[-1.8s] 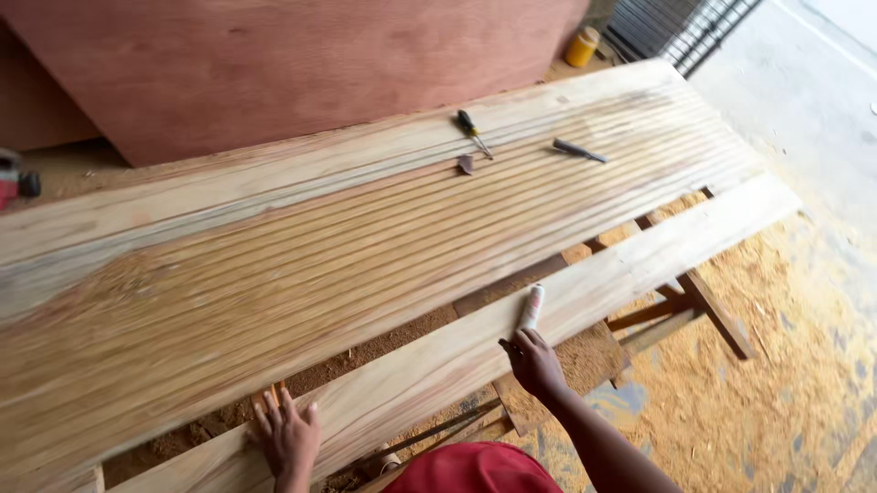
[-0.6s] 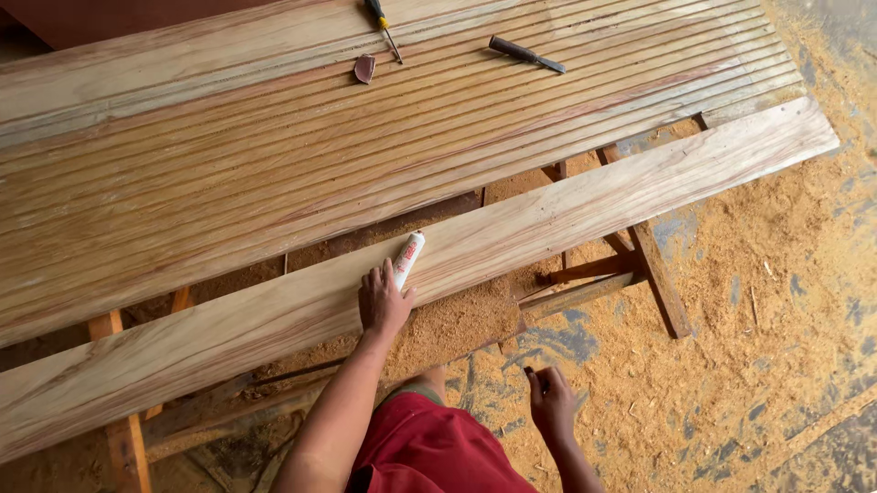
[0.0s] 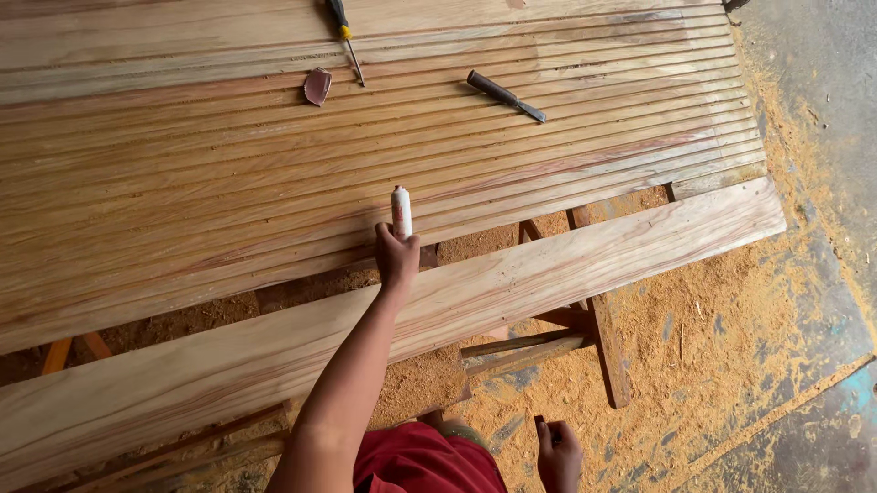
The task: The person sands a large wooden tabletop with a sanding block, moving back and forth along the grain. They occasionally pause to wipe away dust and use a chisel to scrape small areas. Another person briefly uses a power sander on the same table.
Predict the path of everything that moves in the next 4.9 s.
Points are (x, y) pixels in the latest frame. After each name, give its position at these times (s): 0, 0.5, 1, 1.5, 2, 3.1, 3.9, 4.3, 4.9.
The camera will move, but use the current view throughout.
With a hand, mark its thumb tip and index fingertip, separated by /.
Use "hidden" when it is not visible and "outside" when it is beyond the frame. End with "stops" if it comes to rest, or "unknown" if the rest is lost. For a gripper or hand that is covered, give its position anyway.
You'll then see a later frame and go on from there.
white glue tube: (401, 215) (429, 91) (456, 78) stops
small folded sandpaper strip: (539, 420) (528, 329) (461, 206) (440, 181) (428, 184) (395, 157) (329, 154) hidden hidden
left hand: (413, 234)/(394, 229) (428, 113)/(414, 109) (281, 210)/(234, 210) (260, 210)/(211, 216) (255, 215)/(209, 234) (254, 213)/(207, 223) stops
right hand: (542, 420)/(545, 429) (532, 331)/(536, 338) (466, 205)/(472, 209) (442, 176)/(448, 181) (430, 182)/(435, 183) (394, 156)/(384, 153) (335, 153)/(333, 149) (330, 138)/(327, 135) (273, 156)/(274, 153)

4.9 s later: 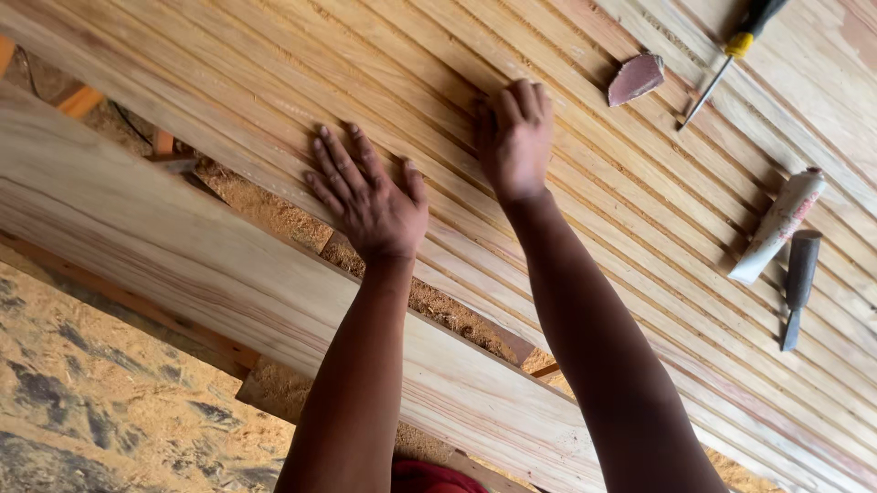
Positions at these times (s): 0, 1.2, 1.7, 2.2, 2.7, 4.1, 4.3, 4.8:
left hand: (404, 151)/(344, 113) (495, 105)/(511, 100) (480, 108)/(499, 104) (439, 104)/(458, 97) (444, 87)/(473, 74) (467, 135)/(478, 124) (507, 157)/(511, 155) (469, 128)/(461, 132)
right hand: (483, 106)/(490, 105) (581, 183)/(615, 158) (592, 194)/(617, 181) (585, 187)/(610, 174) (591, 176)/(621, 150) (591, 246)/(610, 229) (591, 227)/(616, 205) (595, 219)/(618, 202)

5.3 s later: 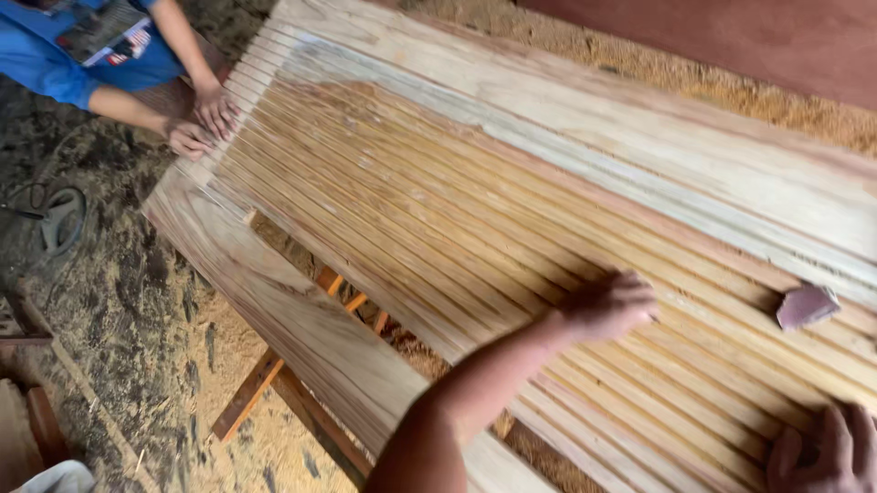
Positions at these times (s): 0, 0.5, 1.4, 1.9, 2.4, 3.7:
small folded sandpaper strip: (652, 318) (593, 275) (694, 336) (673, 321) (653, 307) (667, 225)
left hand: (649, 316)/(648, 317) (580, 269)/(575, 273) (687, 318)/(684, 326) (649, 301)/(642, 307) (650, 304)/(634, 306) (655, 225)/(654, 227)
right hand: (800, 436)/(830, 423) (797, 423)/(841, 401) (803, 423)/(844, 400) (802, 429)/(846, 410) (791, 414)/(832, 392) (799, 424)/(840, 402)

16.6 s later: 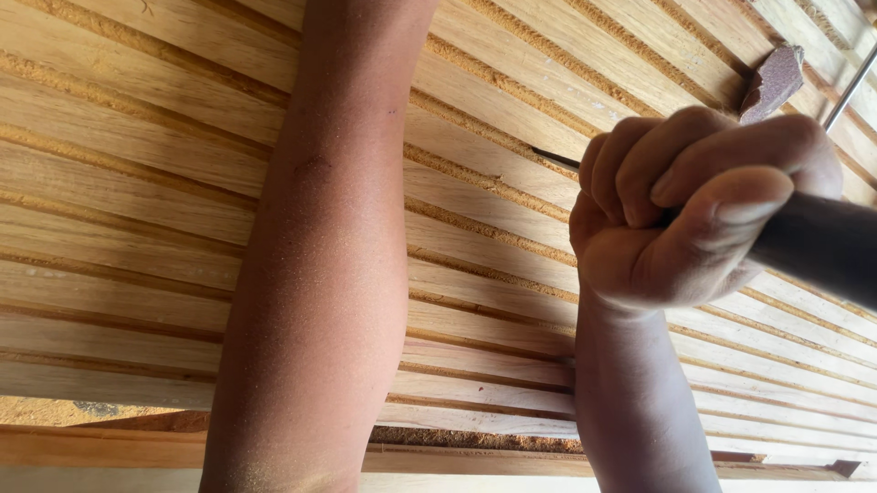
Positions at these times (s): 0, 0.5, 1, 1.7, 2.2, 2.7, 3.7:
dark-handled chisel: (767, 226) (802, 194) (684, 172) (727, 207) stops
small folded sandpaper strip: hidden hidden (521, 37) (571, 157) (496, 205) (457, 195) (465, 191)
right hand: (779, 171)/(706, 175) outside/(793, 179) (644, 153)/(688, 138) (570, 167)/(567, 136) (516, 219)/(521, 199) (495, 209)/(498, 203) (490, 202)/(494, 202)

